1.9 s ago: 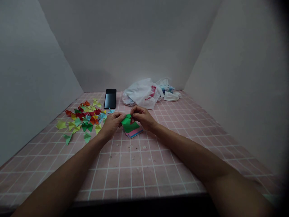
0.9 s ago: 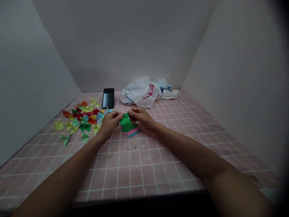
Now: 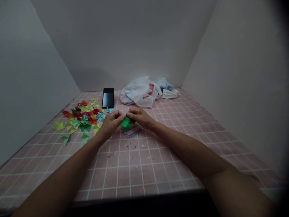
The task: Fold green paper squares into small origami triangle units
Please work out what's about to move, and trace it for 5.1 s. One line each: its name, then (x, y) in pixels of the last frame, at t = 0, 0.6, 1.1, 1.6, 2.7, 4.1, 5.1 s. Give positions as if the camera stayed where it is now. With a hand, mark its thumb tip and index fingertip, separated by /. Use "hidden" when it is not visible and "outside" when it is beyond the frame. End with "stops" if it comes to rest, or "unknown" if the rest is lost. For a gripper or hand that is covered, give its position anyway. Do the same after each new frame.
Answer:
green folded origami paper: (126, 122) (125, 119) (127, 117) (126, 115) (126, 118) stops
left hand: (127, 115)/(124, 120) (125, 115)/(123, 119) (124, 114)/(125, 110) (127, 117)/(126, 116) (124, 112)/(123, 116) stops
right hand: (125, 114)/(129, 119) (126, 113)/(130, 118) (128, 109)/(131, 115) (125, 111)/(128, 113) (129, 115)/(128, 114) (128, 114)/(129, 115) (126, 112)/(130, 116)

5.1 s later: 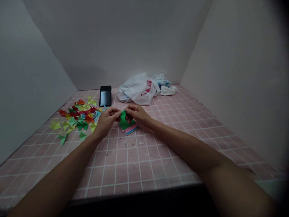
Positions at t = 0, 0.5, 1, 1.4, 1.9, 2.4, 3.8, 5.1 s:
right hand: (123, 110)/(127, 114) (122, 110)/(126, 115) (122, 110)/(125, 115) (121, 116)/(123, 116) (121, 116)/(124, 117) (120, 115)/(123, 117) (124, 104)/(126, 113) (122, 111)/(126, 114)

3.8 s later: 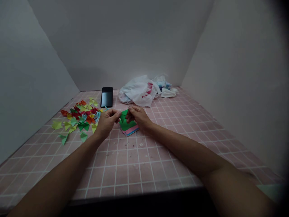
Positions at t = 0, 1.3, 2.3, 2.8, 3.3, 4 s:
right hand: (126, 106)/(127, 115) (124, 112)/(127, 115) (121, 115)/(124, 116) stops

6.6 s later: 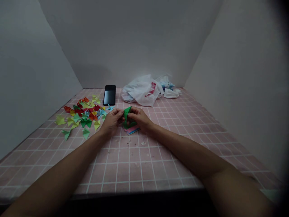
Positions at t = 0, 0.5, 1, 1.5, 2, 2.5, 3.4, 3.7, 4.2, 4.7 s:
left hand: (126, 110)/(123, 114) (129, 114)/(127, 110) (127, 117)/(127, 112) (126, 116)/(125, 115) (125, 112)/(125, 110) (128, 111)/(128, 112) (128, 111)/(127, 113) (128, 112)/(126, 114) (124, 109)/(121, 111) (128, 111)/(127, 111)
right hand: (127, 116)/(127, 115) (129, 114)/(131, 114) (129, 116)/(128, 115) (130, 115)/(129, 113) (131, 113)/(129, 111) (128, 114)/(126, 114) (129, 114)/(128, 115) (131, 113)/(130, 116) (127, 109)/(130, 111) (130, 108)/(132, 110)

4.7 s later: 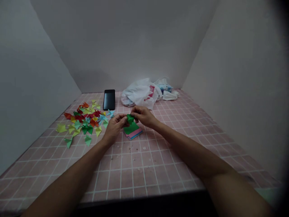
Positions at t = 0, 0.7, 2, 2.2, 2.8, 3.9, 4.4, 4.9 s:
green folded origami paper: (130, 119) (122, 118) (136, 123) (136, 124) (137, 124) (138, 124) (140, 127) (140, 127)
left hand: (129, 117)/(128, 117) (124, 114)/(121, 118) (140, 127)/(135, 120) (140, 127)/(136, 122) (142, 129)/(138, 124) (143, 129)/(139, 127) (141, 128)/(138, 124) (141, 128)/(137, 126)
right hand: (130, 114)/(132, 116) (129, 127)/(126, 121) (140, 127)/(140, 131) (140, 127)/(140, 129) stops

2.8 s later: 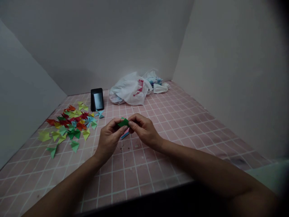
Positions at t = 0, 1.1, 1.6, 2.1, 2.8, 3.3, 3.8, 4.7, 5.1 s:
left hand: (129, 127)/(125, 122) (130, 127)/(127, 125) (128, 126)/(125, 122) (128, 126)/(124, 124) (129, 126)/(125, 126) (128, 126)/(125, 126) (125, 124)/(125, 127) (128, 125)/(126, 128) (128, 125)/(126, 130)

